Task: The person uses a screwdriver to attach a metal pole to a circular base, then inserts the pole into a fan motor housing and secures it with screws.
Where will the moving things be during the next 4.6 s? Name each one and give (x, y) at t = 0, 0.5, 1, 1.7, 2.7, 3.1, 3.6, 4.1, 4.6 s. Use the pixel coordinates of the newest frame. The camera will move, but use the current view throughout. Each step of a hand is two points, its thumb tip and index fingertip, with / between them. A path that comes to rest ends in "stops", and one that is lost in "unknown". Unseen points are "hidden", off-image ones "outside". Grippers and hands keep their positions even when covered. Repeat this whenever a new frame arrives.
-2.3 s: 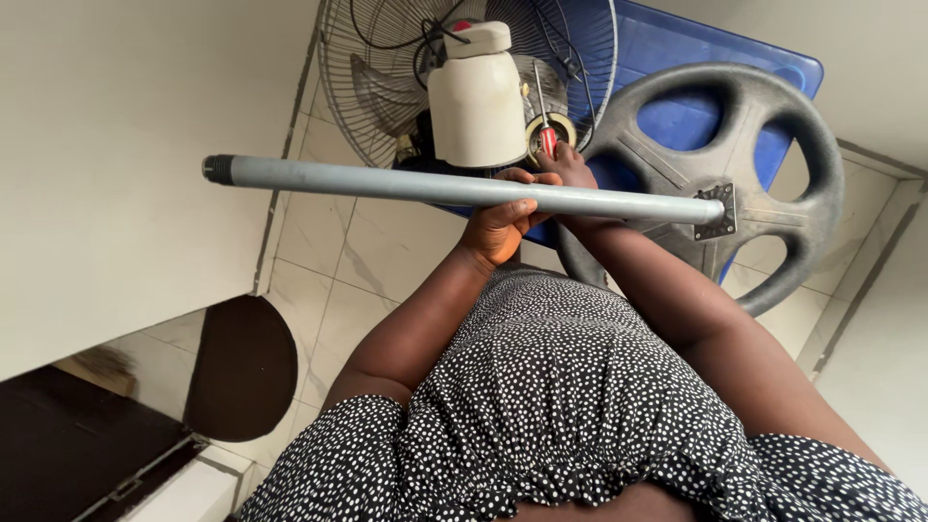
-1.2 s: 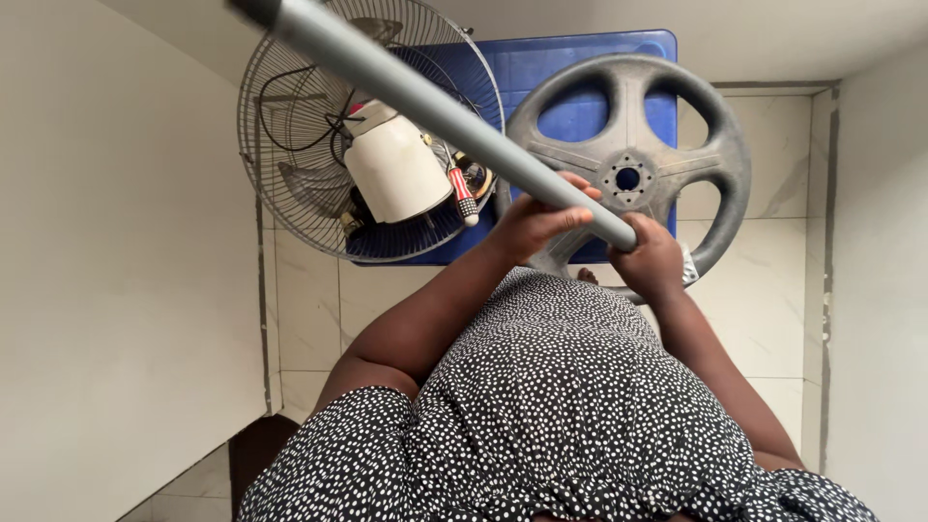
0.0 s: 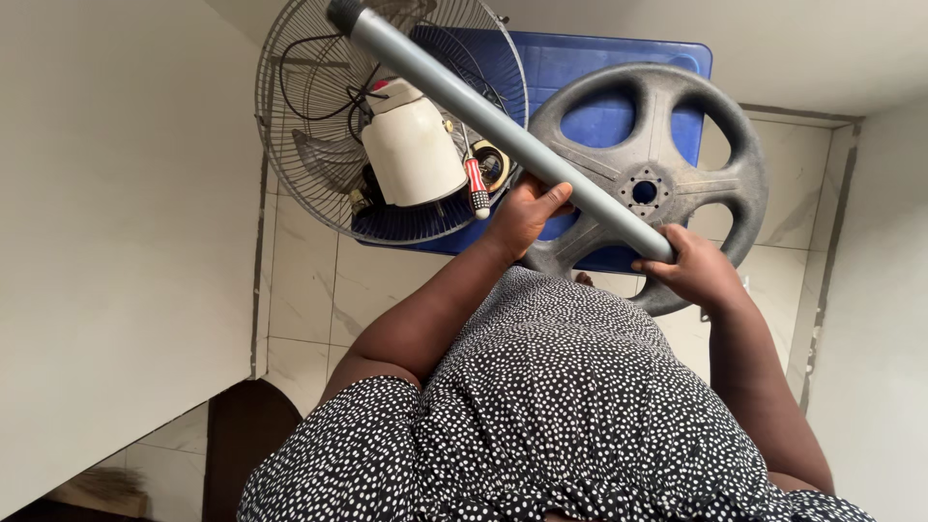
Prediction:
grey metal pole: (548, 167) (558, 181) (561, 178) (535, 152) (609, 112) (533, 105) (468, 170) (496, 185) (473, 198)
left hand: (565, 186)/(567, 175) (549, 185)/(553, 178) (545, 185)/(554, 177) (556, 152)/(546, 128) (644, 174)/(623, 119) (557, 150)/(535, 111) (468, 214)/(449, 171) (421, 259)/(421, 227) (395, 248)/(398, 221)
right hand: (637, 268)/(653, 242) (646, 246)/(661, 223) (647, 249)/(665, 233) (697, 221)/(716, 208) (603, 231)/(585, 236) (562, 225)/(547, 231) (543, 171)/(527, 165) (525, 149)/(526, 151) (528, 152)/(532, 161)

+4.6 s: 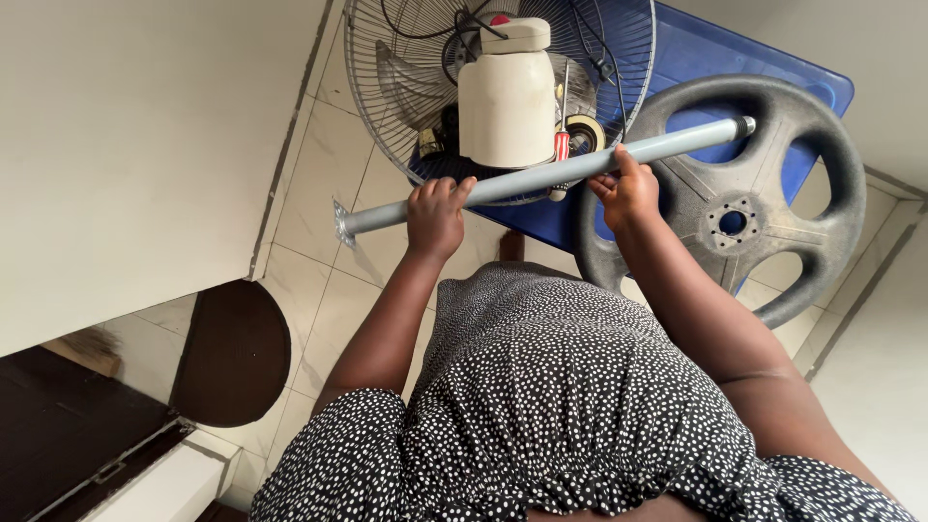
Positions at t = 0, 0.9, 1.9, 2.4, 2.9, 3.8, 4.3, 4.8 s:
grey metal pole: (548, 175) (422, 110) (420, 87) (426, 90) (428, 75) (469, 97) stops
grey five-spoke circular fan base: (731, 218) (731, 218) (731, 218) (731, 218) (731, 218) (731, 218) (721, 240) (729, 246)
left hand: (456, 203)/(471, 177) (448, 157)/(427, 132) (454, 134)/(427, 111) (452, 144)/(417, 121) (476, 151)/(436, 123) (607, 280)/(618, 239) (598, 216)/(598, 174) (589, 211)/(587, 168)
right hand: (623, 147)/(620, 156) (448, 173)/(451, 147) (447, 176)/(458, 148) (521, 209)/(510, 197) (611, 222)/(603, 215) (671, 311)/(741, 289) (679, 310)/(726, 296) (690, 318)/(736, 303)

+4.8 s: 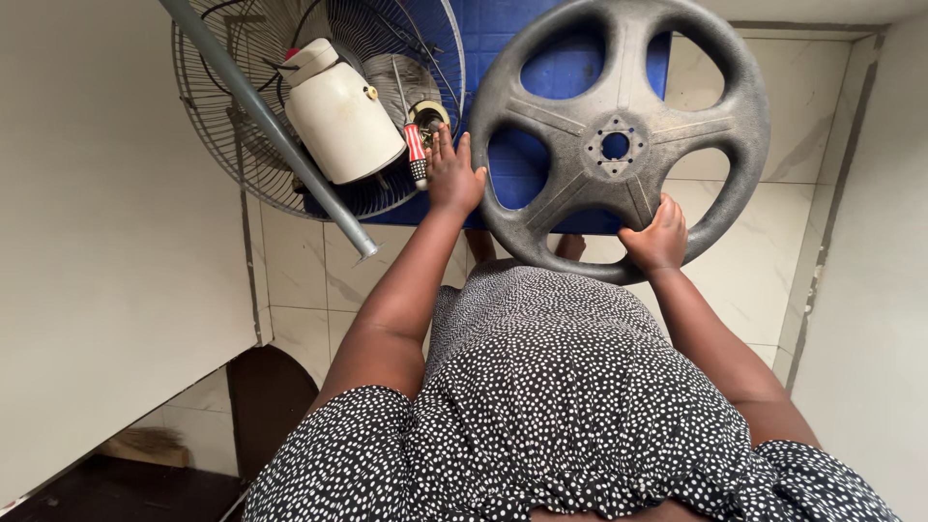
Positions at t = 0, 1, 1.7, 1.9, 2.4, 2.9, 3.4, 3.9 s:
grey five-spoke circular fan base: (615, 145) (660, 84) (584, 81) (606, 46) (713, 8) (704, 54) (702, 61) (702, 23)
left hand: (484, 170)/(462, 131) (482, 129)/(435, 96) (391, 140)/(381, 118) (333, 167)/(359, 93) (509, 157)/(502, 115) (535, 186)/(497, 125) (543, 196)/(504, 134) (514, 189)/(470, 142)
right hand: (625, 227)/(661, 194) (638, 182)/(691, 146) (621, 162)/(662, 105) (614, 159)/(686, 84) (664, 165)/(644, 160) (724, 185)/(681, 187) (732, 185)/(685, 187) (720, 162)/(684, 171)

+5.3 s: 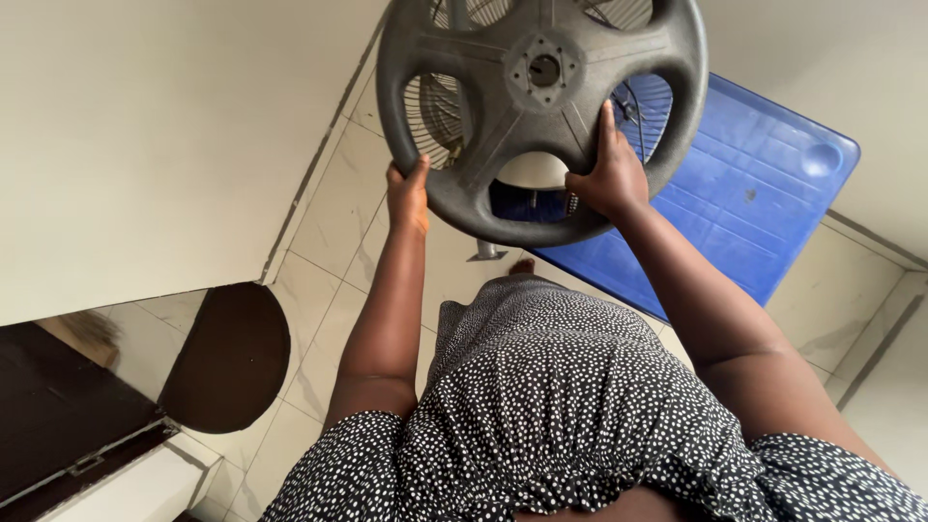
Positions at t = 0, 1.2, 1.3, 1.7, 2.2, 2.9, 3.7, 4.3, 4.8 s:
left hand: (424, 158)/(407, 154) (432, 155)/(391, 154) (430, 156)/(383, 161) (441, 160)/(380, 147) (564, 221)/(539, 156) (552, 271)/(531, 206) (527, 225)/(515, 160) (523, 190)/(512, 128) (528, 172)/(524, 144)
right hand: (569, 181)/(614, 99) (562, 185)/(612, 109) (561, 185)/(612, 109) (567, 186)/(620, 120) (558, 206)/(610, 148) (558, 242)/(609, 192) (546, 211)/(591, 161) (541, 179)/(592, 128) (559, 166)/(604, 108)

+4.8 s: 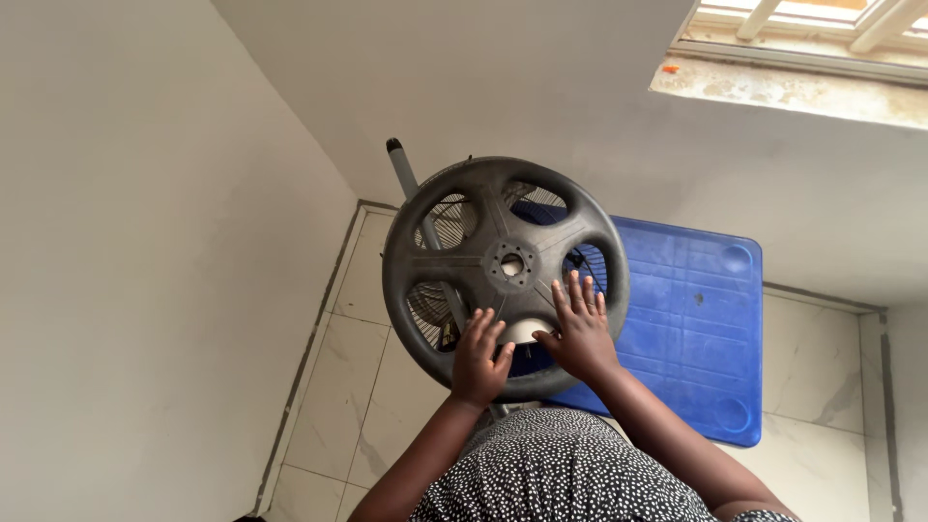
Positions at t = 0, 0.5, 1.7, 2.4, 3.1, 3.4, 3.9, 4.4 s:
grey five-spoke circular fan base: (510, 267) (510, 267) (515, 276) (518, 275) (543, 273) (593, 295) (720, 372) (794, 396)
left hand: (511, 345)/(501, 323) (515, 336)/(482, 293) (505, 354)/(465, 315) (508, 351)/(466, 314) (519, 350)/(479, 308) (544, 367)/(512, 311) (602, 437)/(613, 372) (695, 464)/(691, 396)
right hand: (536, 333)/(557, 280) (543, 324)/(574, 274) (554, 337)/(576, 283) (556, 337)/(578, 289) (561, 340)/(603, 296) (592, 363)/(644, 332) (688, 437)/(751, 425) (768, 467)/(825, 443)

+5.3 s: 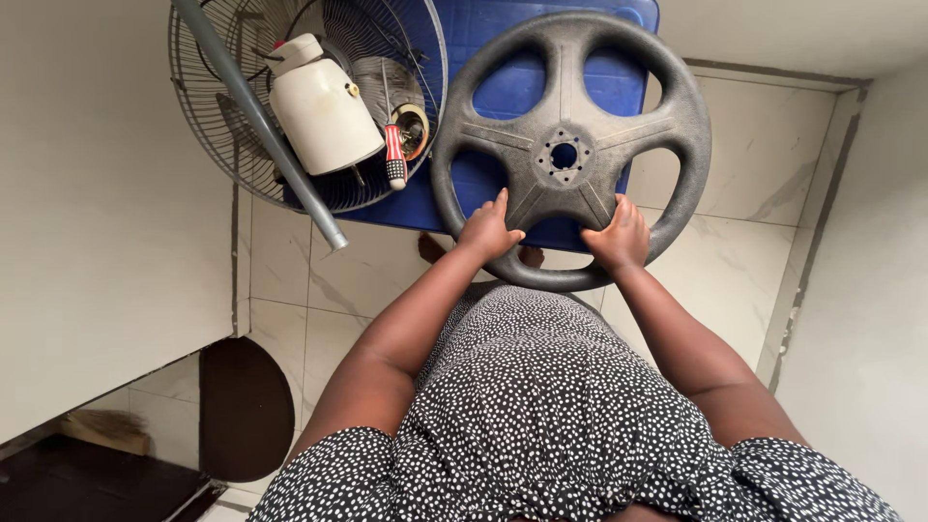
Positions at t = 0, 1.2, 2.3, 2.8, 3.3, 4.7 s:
grey metal pole: (264, 128) (264, 128) (239, 137) (253, 140) (237, 121) (299, 123)
left hand: (522, 237)/(501, 186) (547, 252)/(526, 214) (291, 180)/(265, 178) (325, 171)/(284, 167) (318, 176)/(315, 162) (325, 120)/(321, 93)
right hand: (585, 227)/(619, 195) (621, 217)/(639, 175) (466, 176)/(484, 103) (294, 195)/(286, 131) (292, 190)/(296, 160) (378, 186)/(369, 132)

